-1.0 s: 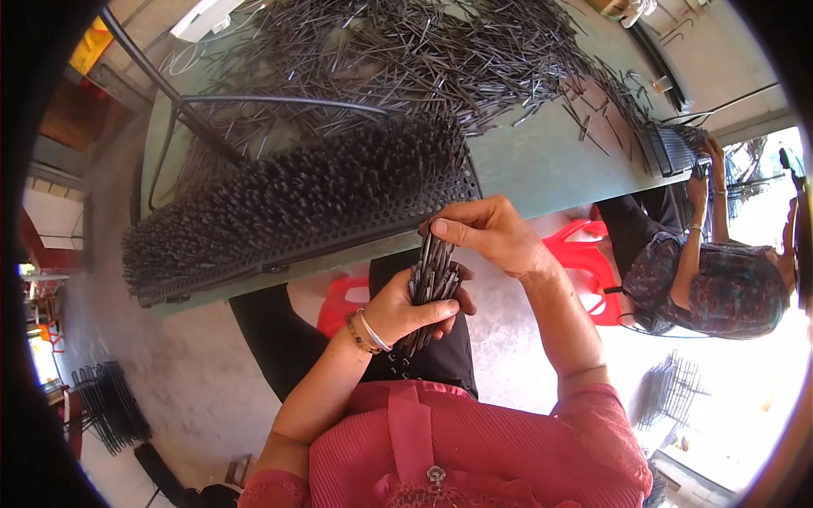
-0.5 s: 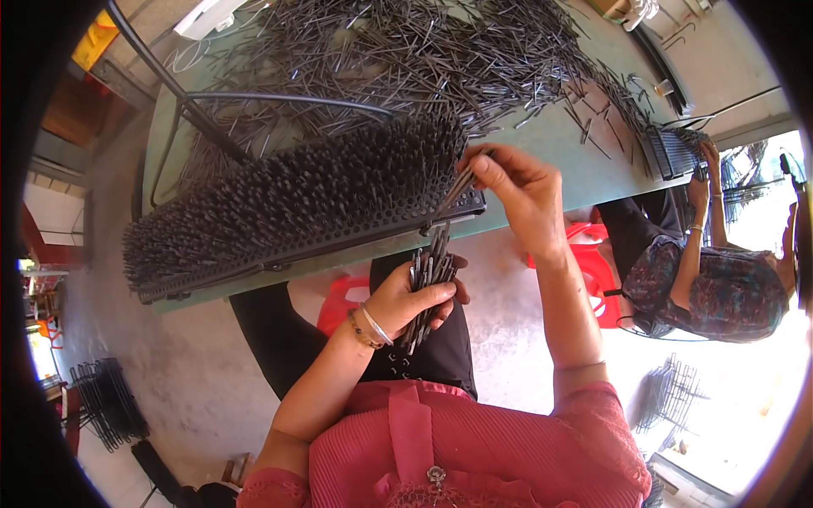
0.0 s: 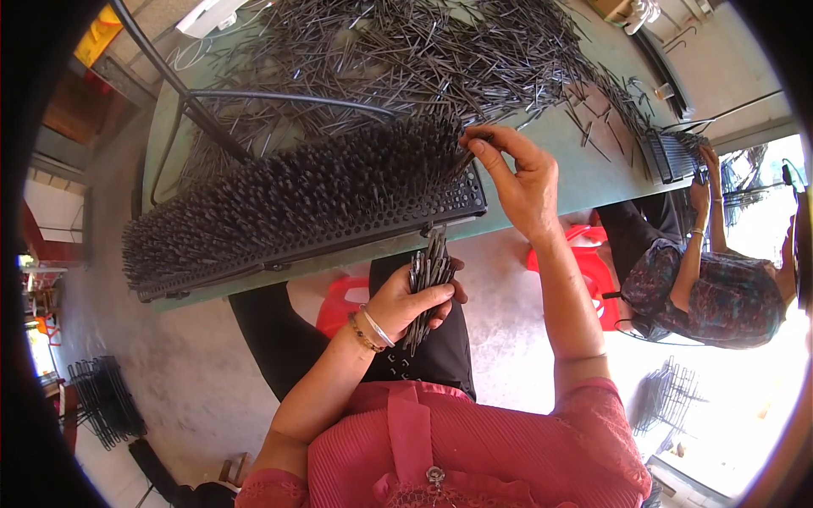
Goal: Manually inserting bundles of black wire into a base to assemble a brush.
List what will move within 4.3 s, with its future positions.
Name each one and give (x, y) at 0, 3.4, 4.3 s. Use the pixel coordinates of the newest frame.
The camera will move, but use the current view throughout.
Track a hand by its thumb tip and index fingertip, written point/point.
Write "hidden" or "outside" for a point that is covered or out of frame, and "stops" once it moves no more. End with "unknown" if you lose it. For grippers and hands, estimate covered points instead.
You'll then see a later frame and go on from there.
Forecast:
right hand: (476, 145)/(472, 134) (452, 153)/(453, 143) (452, 165)/(453, 153)

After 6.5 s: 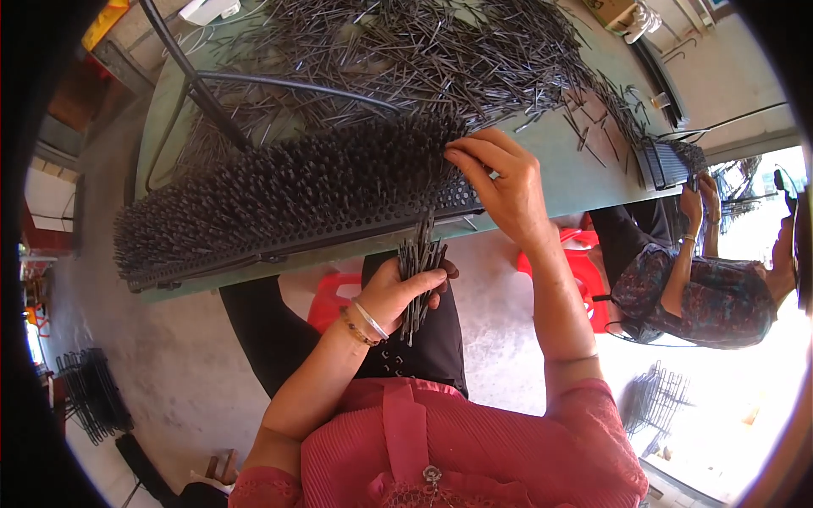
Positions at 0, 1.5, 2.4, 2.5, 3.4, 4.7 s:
bundle of black wires: (418, 273) (406, 255) (415, 282) (416, 284) (419, 270) (423, 274)
left hand: (440, 274)/(448, 270) (429, 263)/(432, 248) (428, 277)/(437, 275) (429, 274)/(438, 279) (442, 270)/(452, 266) (443, 279)/(454, 273)
right hand: (459, 155)/(459, 145) (465, 240)/(467, 226) (447, 286)/(449, 271) (446, 287)/(448, 275) (505, 191)/(494, 187) (472, 162)/(474, 149)

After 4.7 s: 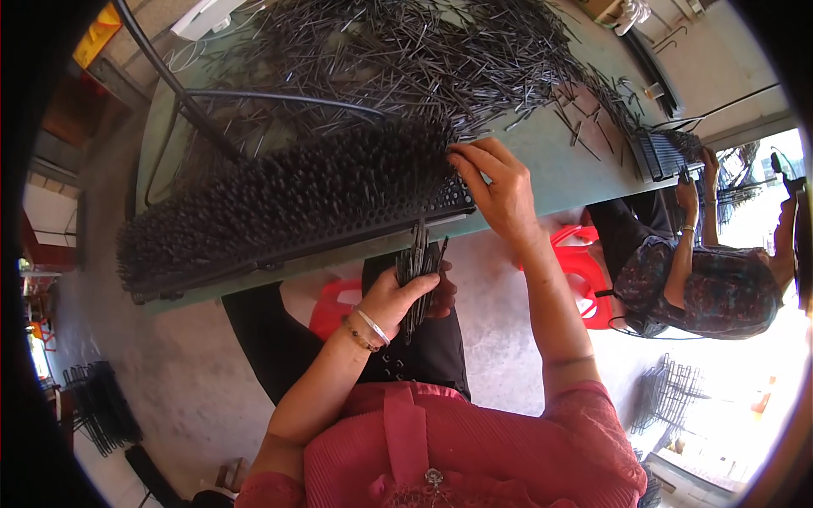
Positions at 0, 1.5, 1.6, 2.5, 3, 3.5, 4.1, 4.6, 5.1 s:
bundle of black wires: (417, 276) (412, 268) (412, 268) (400, 265) (406, 270) (408, 270) stops
small tuft of black wires: hidden hidden hidden (442, 231) (460, 161) (452, 164) (467, 161) (472, 151) hidden
left hand: (437, 279)/(448, 274) (430, 269)/(442, 259) (429, 269)/(442, 258) (424, 255)/(435, 247) (428, 265)/(438, 259) (428, 264)/(439, 260) (435, 262)/(445, 256) (434, 261)/(442, 253) (430, 261)/(440, 251)
right hand: (459, 162)/(460, 148) (435, 176)/(433, 157) (437, 175)/(436, 156) (459, 204)/(453, 202) (478, 143)/(476, 134) (465, 161)/(465, 147) (478, 148)/(486, 118) (479, 142)/(487, 114) (468, 158)/(469, 139)

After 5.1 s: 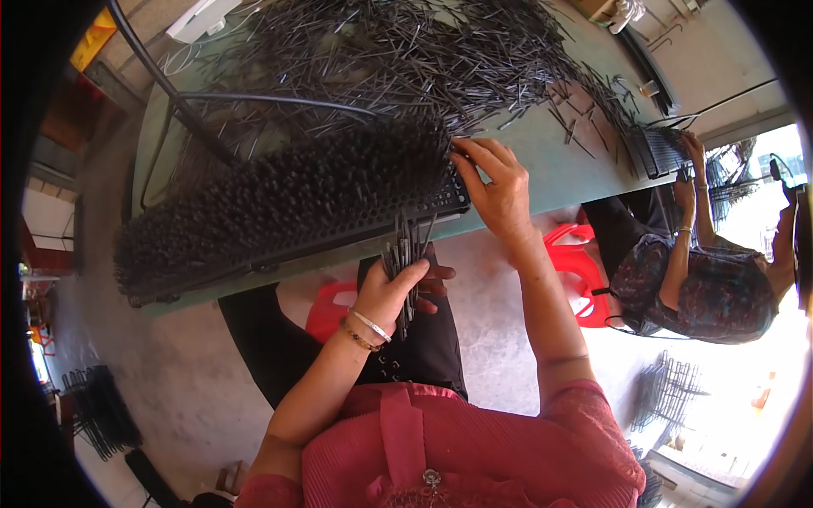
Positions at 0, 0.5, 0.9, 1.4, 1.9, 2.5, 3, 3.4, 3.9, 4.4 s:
bundle of black wires: (405, 268) (409, 272) (405, 269) (408, 272) (408, 272) (408, 273) (402, 276) (395, 282) (388, 280) (386, 284)
left hand: (422, 262)/(432, 252) (431, 269)/(443, 258) (426, 258)/(437, 248) (426, 263)/(437, 251) (427, 266)/(438, 253) (427, 269)/(438, 259) (424, 275)/(435, 260) (418, 285)/(429, 274) (404, 272)/(419, 265) (396, 285)/(413, 276)
right hand: (459, 159)/(459, 139) (429, 234)/(427, 227) (487, 167)/(477, 162) (460, 161)/(459, 147) (455, 165)/(457, 147) (444, 165)/(442, 150) (418, 223)/(416, 221) (437, 189)/(429, 191) (414, 167)/(414, 155) (397, 188)/(397, 173)

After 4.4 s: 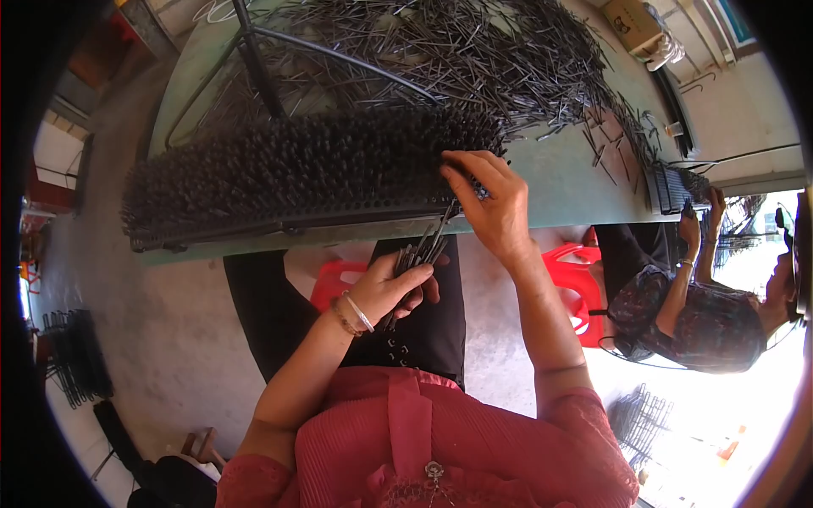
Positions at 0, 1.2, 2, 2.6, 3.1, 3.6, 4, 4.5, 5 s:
small tuft of black wires: hidden hidden hidden hidden hidden hidden (480, 197) (485, 169) (492, 169)
left hand: (428, 269)/(442, 264) (424, 271)/(440, 267) (447, 271)/(459, 267) (437, 260)/(453, 258) (440, 265)/(455, 262) (442, 260)/(460, 254) (445, 262)/(460, 255) unknown
right hand: (451, 174)/(454, 159) (449, 169)/(452, 160) (492, 169)/(492, 156) (485, 156)/(494, 134) (456, 174)/(462, 156) (442, 225)/(442, 220) (505, 172)/(496, 167) (499, 148)/(490, 140) (508, 147)/(500, 139)

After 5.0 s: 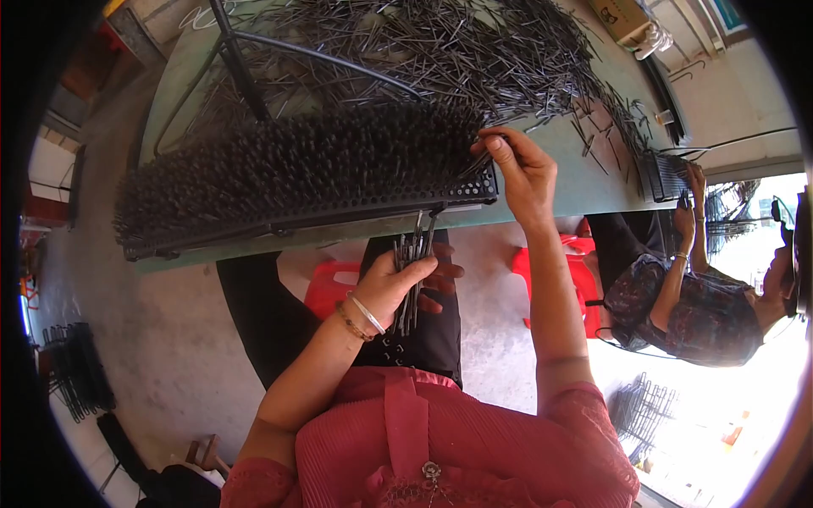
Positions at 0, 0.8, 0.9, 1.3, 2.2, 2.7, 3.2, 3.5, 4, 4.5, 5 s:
bundle of black wires: (412, 267) (413, 270) (418, 271) (414, 273) (414, 275) (413, 272) (431, 276) (426, 272) (422, 277) stops
small tuft of black wires: (475, 163) (465, 191) (464, 185) (460, 164) hidden hidden hidden hidden hidden hidden hidden
left hand: (431, 258)/(446, 254) (434, 265)/(447, 261) (437, 266)/(450, 265) (433, 266)/(448, 267) (432, 270)/(448, 269) (432, 265)/(447, 264) (454, 277)/(467, 276) (448, 262)/(462, 265) (446, 264)/(457, 264) stops
right hand: (490, 139)/(482, 131) (484, 169)/(479, 163) unknown

